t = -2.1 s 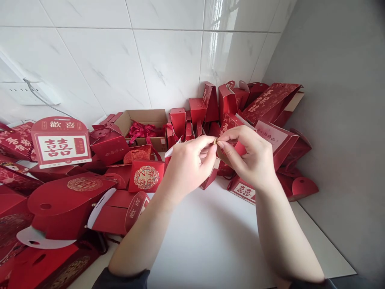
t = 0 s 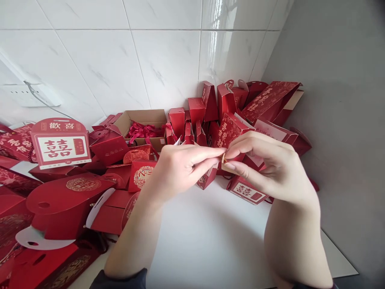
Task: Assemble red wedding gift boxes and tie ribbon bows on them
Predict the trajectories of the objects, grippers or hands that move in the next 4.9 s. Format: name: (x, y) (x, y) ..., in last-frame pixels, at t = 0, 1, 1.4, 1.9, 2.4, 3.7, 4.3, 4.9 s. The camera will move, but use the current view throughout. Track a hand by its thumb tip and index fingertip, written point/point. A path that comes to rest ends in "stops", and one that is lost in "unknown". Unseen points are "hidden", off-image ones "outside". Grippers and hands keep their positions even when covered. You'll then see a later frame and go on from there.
gold handle strap: (223, 161) (207, 177) (209, 177) (209, 175) (211, 170) (194, 163) (197, 162) (210, 149)
left hand: (216, 160)/(230, 154) (209, 146)/(215, 144) (211, 146)/(216, 144) (213, 148)/(218, 146) (214, 145)/(222, 136) (210, 143)/(210, 127) (212, 147)/(214, 136) (218, 153)/(217, 155)
right hand: (229, 166)/(229, 162) (219, 145)/(216, 148) (220, 145)/(215, 147) (221, 146)/(217, 148) (229, 143)/(221, 144) (212, 144)/(207, 140) (215, 147)/(211, 142) (221, 145)/(214, 139)

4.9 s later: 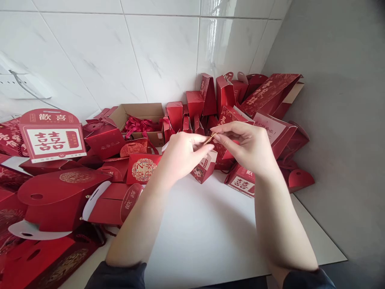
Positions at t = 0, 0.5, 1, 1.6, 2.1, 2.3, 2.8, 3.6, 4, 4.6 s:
gold handle strap: (208, 141) (189, 129) (201, 146) (196, 154) (181, 169) (183, 169) (187, 169) (193, 168) (195, 170) (196, 171)
small red gift box with cartoon couple: (205, 166) (205, 166) (199, 164) (199, 168) (203, 183) (204, 181) (207, 181) (207, 179) (207, 180) (205, 183)
left hand: (216, 145)/(215, 148) (192, 137)/(192, 148) (198, 138)/(193, 152) (202, 161)/(195, 159) (199, 172)/(191, 173) (197, 169)/(180, 179) (201, 169)/(206, 164) (202, 167)/(201, 167) (201, 171)/(200, 172) (203, 170)/(199, 174)
right hand: (219, 137)/(213, 131) (218, 139)/(209, 136) (209, 144)/(208, 147) (216, 135)/(212, 134) (213, 169)/(211, 157) (213, 173)/(213, 166) (214, 171)/(214, 168) (216, 165)/(215, 166) (216, 166)/(221, 173) (206, 169)/(205, 169)

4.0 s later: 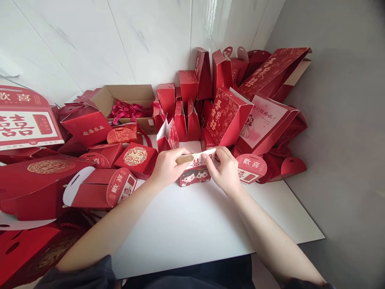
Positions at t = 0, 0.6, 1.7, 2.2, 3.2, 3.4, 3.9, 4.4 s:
gold handle strap: (185, 159) (185, 161) (194, 151) (193, 147) stops
left hand: (191, 160)/(190, 161) (193, 159)/(189, 164) (192, 156)/(195, 144) (195, 158)/(190, 152) (195, 156)/(193, 158) stops
right hand: (206, 155)/(212, 162) (195, 158)/(193, 158) (200, 155)/(198, 157) (201, 155)/(199, 159) (202, 159)/(203, 160) stops

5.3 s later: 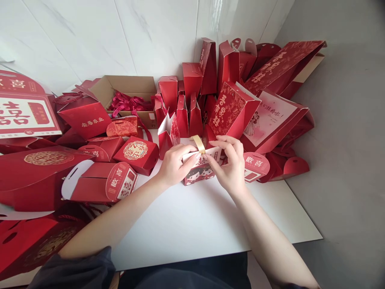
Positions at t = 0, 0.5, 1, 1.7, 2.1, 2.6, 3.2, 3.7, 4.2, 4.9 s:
gold handle strap: (199, 143) (200, 144) (206, 139) (212, 154) (211, 164) (209, 164) (209, 152) (210, 150) (208, 149) (209, 146)
small red gift box with cartoon couple: (200, 168) (198, 170) (197, 165) (197, 160) (198, 167) (198, 169) (199, 169) (198, 170) (198, 170) (196, 167)
left hand: (199, 155)/(199, 155) (203, 156)/(200, 157) (198, 151)/(195, 139) (196, 149)/(198, 143) (203, 156)/(204, 149) (203, 155)/(201, 153) (203, 155)/(202, 152) (203, 155)/(202, 153) (203, 156)/(203, 155) (198, 151)/(198, 149)
right hand: (207, 155)/(210, 146) (205, 157)/(205, 156) (212, 158)/(202, 156) (216, 159)/(217, 155) (210, 153)/(209, 150) (213, 153)/(210, 150) (211, 162)/(211, 163) (214, 158)/(213, 158) (213, 154)/(213, 154) (209, 158)/(211, 151)

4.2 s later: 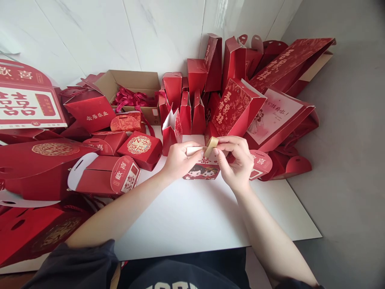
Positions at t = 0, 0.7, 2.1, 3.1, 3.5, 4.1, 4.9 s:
left hand: (206, 152)/(205, 151) (201, 147)/(201, 145) (206, 152)/(206, 150) (189, 141)/(201, 154) (202, 148)/(202, 151) (205, 147)/(202, 151) (206, 152)/(198, 159)

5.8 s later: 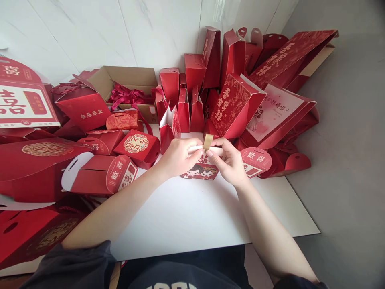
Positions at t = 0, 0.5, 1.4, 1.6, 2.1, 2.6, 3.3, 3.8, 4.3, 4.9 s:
left hand: (203, 150)/(199, 157) (208, 155)/(203, 154) (205, 152)/(201, 155) (204, 150)/(199, 157) (203, 150)/(197, 157) (202, 148)/(198, 157) (207, 150)/(207, 146) (205, 148)/(204, 145) (208, 150)/(205, 147) (208, 150)/(206, 152)
right hand: (208, 153)/(208, 148) (210, 150)/(209, 147) (210, 150)/(210, 148) (210, 150)/(210, 148) (206, 153)/(209, 148) (211, 150)/(210, 148) (217, 146)/(212, 143) (212, 148)/(211, 149) (214, 150)/(210, 145) (218, 152)/(213, 136)

